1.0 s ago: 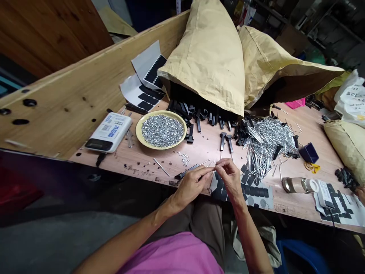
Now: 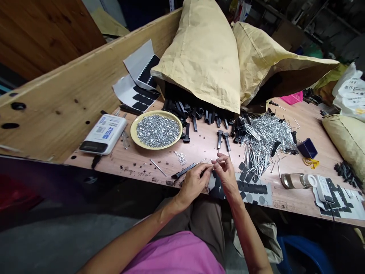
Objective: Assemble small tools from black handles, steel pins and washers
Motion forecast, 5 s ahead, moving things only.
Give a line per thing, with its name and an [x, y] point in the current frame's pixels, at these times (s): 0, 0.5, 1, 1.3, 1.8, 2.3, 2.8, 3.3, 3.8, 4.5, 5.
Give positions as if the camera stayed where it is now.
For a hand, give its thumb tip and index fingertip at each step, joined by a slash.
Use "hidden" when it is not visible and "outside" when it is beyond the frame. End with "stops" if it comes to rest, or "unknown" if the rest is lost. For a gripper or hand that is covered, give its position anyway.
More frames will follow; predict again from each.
black handle with steel pin: [220, 139] [220, 139] [217, 139] [193, 152] [186, 177] [186, 177] [186, 177] [186, 177] hidden hidden hidden
left hand: [212, 168]/[215, 169] [212, 164]/[212, 163] [206, 164]/[210, 161] [209, 177]/[220, 169] [174, 165]/[180, 163] [177, 161]/[180, 158] [188, 164]/[194, 160] [191, 164]/[196, 159] [192, 173]/[200, 171] [195, 174]/[203, 171] [197, 177]/[204, 175]
right hand: [216, 162]/[218, 163] [207, 179]/[212, 174] [221, 153]/[218, 156] [213, 173]/[216, 176] [188, 153]/[184, 154] [189, 156]/[187, 157] [191, 157]/[198, 154] [195, 164]/[192, 161] [196, 166]/[193, 165] [199, 168]/[193, 168] [201, 172]/[194, 170]

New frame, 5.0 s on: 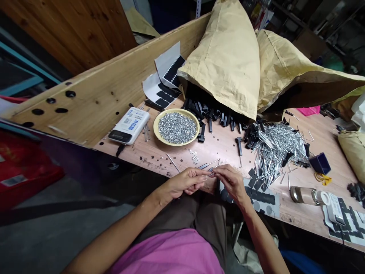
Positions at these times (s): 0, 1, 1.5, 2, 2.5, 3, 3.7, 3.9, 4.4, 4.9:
left hand: [212, 179]/[216, 177] [215, 174]/[220, 169] [215, 176]/[220, 173] [213, 174]/[220, 172] [219, 167]/[218, 171] [224, 164]/[221, 165] [226, 174]/[230, 175] [229, 178]/[233, 178] [230, 178]/[232, 179] [232, 174]/[228, 175]
right hand: [216, 174]/[208, 171] [220, 167]/[214, 167] [220, 169]/[218, 173] [220, 164]/[219, 170] [222, 162]/[220, 160] [233, 165]/[228, 162] [231, 172]/[228, 172] [233, 174]/[229, 175] [237, 172]/[230, 173] [236, 176]/[231, 175]

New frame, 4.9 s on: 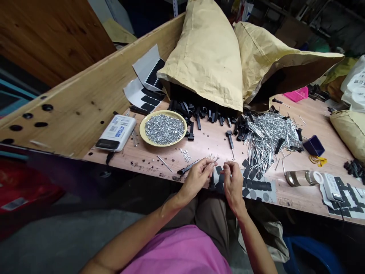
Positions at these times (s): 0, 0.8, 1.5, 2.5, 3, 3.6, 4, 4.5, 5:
thin steel pin: hidden hidden hidden [224, 179] hidden hidden hidden hidden [245, 195]
left hand: [219, 164]/[218, 166] [209, 173]/[208, 182] [213, 174]/[212, 182] [222, 173]/[222, 172] [224, 172]/[225, 175] [246, 198]/[235, 203] [253, 195]/[244, 195] [250, 187]/[246, 187] [231, 192]/[234, 188]
right hand: [225, 167]/[221, 167] [209, 170]/[211, 180] [214, 168]/[212, 177] [226, 185]/[222, 180] [232, 186]/[231, 177] [244, 184]/[236, 191] [249, 185]/[241, 189] [234, 190]/[230, 190] [247, 204]/[242, 206]

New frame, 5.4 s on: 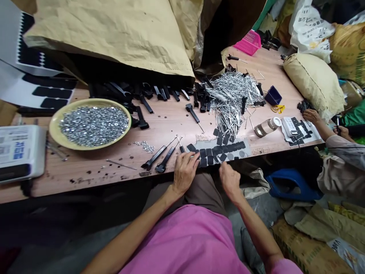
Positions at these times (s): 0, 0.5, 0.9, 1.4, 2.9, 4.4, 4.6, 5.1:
thin steel pin: [220, 161] [210, 164] [212, 159] [208, 160] hidden hidden hidden hidden
left hand: [198, 160]/[200, 153] [191, 157]/[196, 153] [194, 161]/[195, 165] [196, 155]/[195, 158] [203, 146]/[199, 147] [182, 150]/[178, 151] [175, 148]/[173, 147] [178, 150]/[175, 150]
right hand: [220, 168]/[219, 170] [212, 171]/[212, 174] [216, 164]/[212, 163] [214, 163]/[208, 163] [207, 154]/[204, 154] [185, 143]/[183, 145] [184, 143]/[180, 143] [184, 141]/[184, 142]

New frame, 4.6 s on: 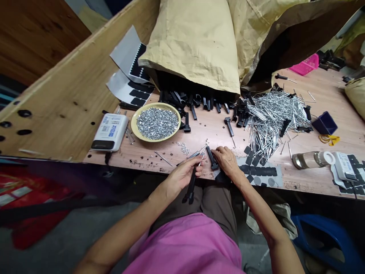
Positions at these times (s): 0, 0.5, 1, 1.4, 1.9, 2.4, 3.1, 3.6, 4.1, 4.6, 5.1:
black handle with steel pin: [190, 187] [190, 189] [194, 189] [193, 192] [190, 197] [192, 193] [193, 191] [201, 186] [209, 181] [224, 180] hidden
thin steel pin: hidden hidden hidden hidden hidden hidden hidden hidden hidden [229, 169] [240, 178]
left hand: [207, 160]/[205, 158] [210, 163]/[207, 162] [217, 165]/[217, 161] [217, 167]/[218, 163] [219, 171]/[218, 168] [219, 171]/[217, 171] [219, 167]/[218, 166] [221, 165]/[220, 167] [222, 161]/[219, 160] [230, 172]/[228, 168] [213, 171]/[219, 165]
right hand: [214, 155]/[210, 154] [215, 153]/[214, 155] [217, 157]/[222, 155] [218, 165]/[216, 163] [219, 164]/[217, 163] [221, 166]/[217, 165] [223, 162]/[217, 157] [218, 164]/[218, 160] [221, 161]/[225, 160] [234, 182]/[230, 174] [242, 186]/[241, 186]

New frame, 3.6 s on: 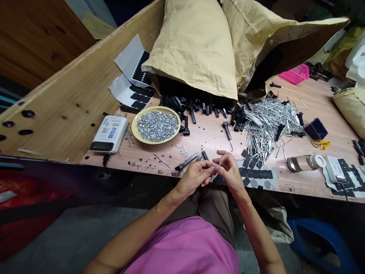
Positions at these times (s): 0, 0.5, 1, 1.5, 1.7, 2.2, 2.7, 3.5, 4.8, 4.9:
black handle with steel pin: [199, 158] [199, 158] [199, 158] [199, 158] [199, 158] [199, 158] [199, 158] [197, 162] [187, 169] [187, 169]
black handle with steel pin: [200, 187] [207, 182] [222, 181] hidden hidden hidden hidden hidden hidden hidden
thin steel pin: hidden hidden [226, 172] [236, 181] [237, 182] [226, 186] [230, 185] [260, 205] [225, 180] [225, 180]
left hand: [219, 167]/[218, 169] [220, 163]/[217, 162] [228, 173]/[225, 170] [211, 173]/[216, 167] [212, 174]/[218, 170] [221, 195]/[229, 193] [211, 180]/[216, 179] [195, 158]/[196, 156] [209, 173]/[209, 173] [208, 173]/[209, 173]
right hand: [217, 165]/[216, 162] [219, 163]/[223, 162] [231, 185]/[227, 177] [239, 189]/[238, 189] [240, 193]/[239, 193] [233, 196]/[231, 195] [230, 197]/[229, 196] [262, 210]/[263, 207] [228, 196]/[226, 184] [229, 197]/[226, 185]

